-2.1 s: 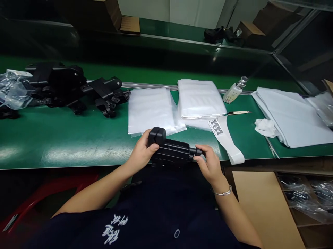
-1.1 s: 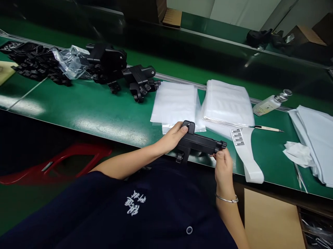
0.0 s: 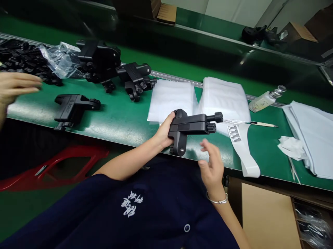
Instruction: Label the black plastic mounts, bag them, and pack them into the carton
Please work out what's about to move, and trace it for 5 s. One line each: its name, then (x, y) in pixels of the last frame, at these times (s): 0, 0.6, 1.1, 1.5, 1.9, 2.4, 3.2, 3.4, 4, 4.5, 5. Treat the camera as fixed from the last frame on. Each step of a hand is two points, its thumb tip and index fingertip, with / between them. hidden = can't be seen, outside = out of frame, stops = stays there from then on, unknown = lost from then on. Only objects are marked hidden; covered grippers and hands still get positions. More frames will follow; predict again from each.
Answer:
black plastic mount: (188, 127) (207, 150) (208, 148) (200, 147) (186, 145) (181, 127) (185, 127) (185, 127) (185, 127) (183, 129) (188, 139)
white label backing strip: (243, 149) (243, 149) (243, 149) (243, 149) (243, 149) (239, 149) (225, 158) (230, 159) (239, 152) (245, 148) (245, 148)
small barcode label: hidden hidden hidden hidden hidden hidden (238, 144) (251, 164) (265, 136) (212, 142) (191, 141)
left hand: (174, 110)/(185, 118) (209, 133)/(208, 127) (189, 159)/(200, 128) (184, 136)/(189, 141) (188, 129)/(195, 139) (180, 118)/(176, 109) (245, 147)/(240, 143) (245, 144)/(241, 140) (221, 163)/(230, 158) (178, 121)/(185, 116) (184, 137)/(190, 130)
right hand: (198, 160)/(200, 140) (214, 145)/(202, 142) (229, 161)/(225, 139) (221, 149)/(217, 148) (190, 155)/(198, 144) (250, 149)/(250, 146) (244, 150)/(242, 148) (250, 156)/(248, 155) (249, 148)/(262, 139) (219, 140)/(216, 145) (193, 136)/(196, 142)

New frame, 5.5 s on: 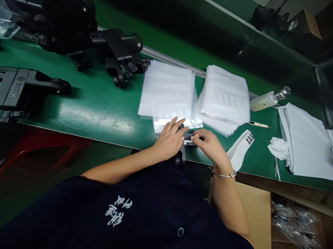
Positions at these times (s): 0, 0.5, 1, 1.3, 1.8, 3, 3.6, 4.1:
black plastic mount: (186, 139) (185, 138) (190, 141) (193, 141) (189, 143) (193, 140) stops
cream utility knife: (260, 124) (260, 124) (260, 124) (260, 124) (260, 124) (234, 160) (232, 157) (229, 152)
left hand: (181, 138)/(188, 129) (181, 146)/(187, 143) (182, 152)/(185, 146) (188, 154)/(190, 149) (180, 149)/(185, 144) (189, 146)/(194, 137) (189, 146)/(195, 138) (195, 145)/(195, 138)
right hand: (191, 137)/(195, 143) (189, 137)/(194, 144) (198, 148)/(197, 131) (197, 149)/(197, 132) (215, 148)/(218, 129) (223, 153)/(221, 150) (221, 151)/(219, 150) (222, 146)/(219, 147)

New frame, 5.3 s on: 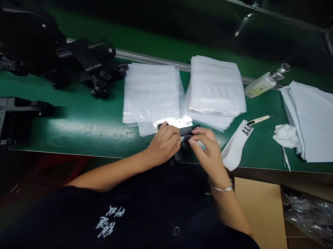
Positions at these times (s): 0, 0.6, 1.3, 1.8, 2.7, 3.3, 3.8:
left hand: (179, 139)/(180, 142) (170, 143)/(173, 130) (171, 144)/(179, 130) (171, 144)/(179, 130) (173, 143)/(176, 137) (173, 143)/(176, 136) (172, 146)/(175, 141)
right hand: (193, 141)/(190, 143) (188, 139)/(188, 145) (187, 138)/(186, 145) (187, 138)/(186, 144) (188, 138)/(188, 146) (186, 138)/(186, 144) (185, 138)/(184, 145)

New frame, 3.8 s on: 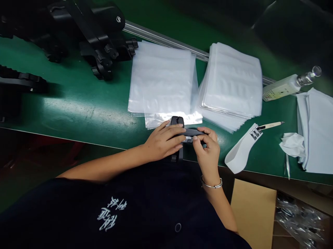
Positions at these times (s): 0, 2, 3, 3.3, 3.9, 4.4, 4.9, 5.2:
black plastic mount: (186, 134) (190, 138) (191, 138) (191, 138) (191, 138) (191, 139) (188, 137) (187, 139)
cream utility knife: (270, 126) (272, 126) (240, 173) (239, 170) (232, 163) (282, 103) stops
left hand: (181, 144)/(184, 139) (178, 143)/(189, 138) (189, 138)/(196, 132) (190, 136)/(196, 133) (189, 139)/(196, 139) (192, 138)/(190, 142) (187, 140)/(193, 138) (185, 142)/(192, 140)
right hand: (195, 137)/(194, 144) (272, 120)/(278, 121) (224, 164)/(217, 163) (219, 158)/(219, 157) (213, 153)/(213, 152) (279, 139)/(293, 125) (199, 140)/(199, 143) (203, 144)/(198, 143)

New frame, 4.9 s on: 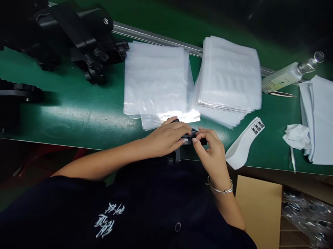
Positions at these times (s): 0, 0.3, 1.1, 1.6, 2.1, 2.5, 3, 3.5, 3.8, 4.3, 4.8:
cream utility knife: (283, 94) (283, 94) (283, 94) (283, 94) (283, 94) (279, 95) outside (243, 176) (236, 173) (235, 173) (234, 168)
left hand: (185, 139)/(191, 137) (183, 141)/(190, 139) (187, 141)/(195, 134) (192, 144)/(194, 135) (177, 145)/(186, 133) (179, 145)/(187, 133) (181, 144)/(189, 135) (185, 148)/(194, 140) (185, 148)/(193, 140) unknown
right hand: (197, 138)/(197, 141) (201, 143)/(196, 142) (200, 142)/(194, 143) (199, 142)/(193, 143) (290, 123)/(288, 119) (285, 103)/(280, 93) (311, 116)/(315, 111) (239, 163)/(222, 161) (230, 162)/(218, 161) (229, 162)/(216, 159) (232, 160)/(215, 157)

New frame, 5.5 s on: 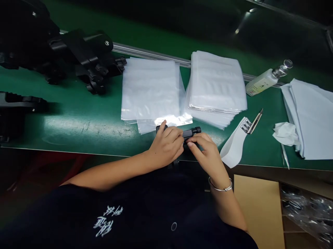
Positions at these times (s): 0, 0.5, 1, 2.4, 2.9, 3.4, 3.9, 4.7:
black plastic mount: (182, 135) (174, 139) (174, 138) (173, 138) (178, 141) (170, 143) (202, 140) (210, 142)
small barcode label: hidden (173, 143) (176, 142) (175, 142) (174, 143) (174, 145) (204, 144) hidden
left hand: (180, 142)/(182, 144) (167, 146)/(172, 135) (169, 144)/(174, 133) (167, 152)/(172, 149) (177, 154)/(179, 150) (149, 128)/(155, 119) (149, 117)/(153, 114) (152, 124)/(153, 119)
right hand: (192, 142)/(188, 144) (180, 144)/(180, 149) (183, 138)/(183, 143) (182, 140)/(182, 146) (185, 146)/(185, 130) (184, 148)/(176, 135) (214, 158)/(212, 146) (228, 151)/(223, 134)

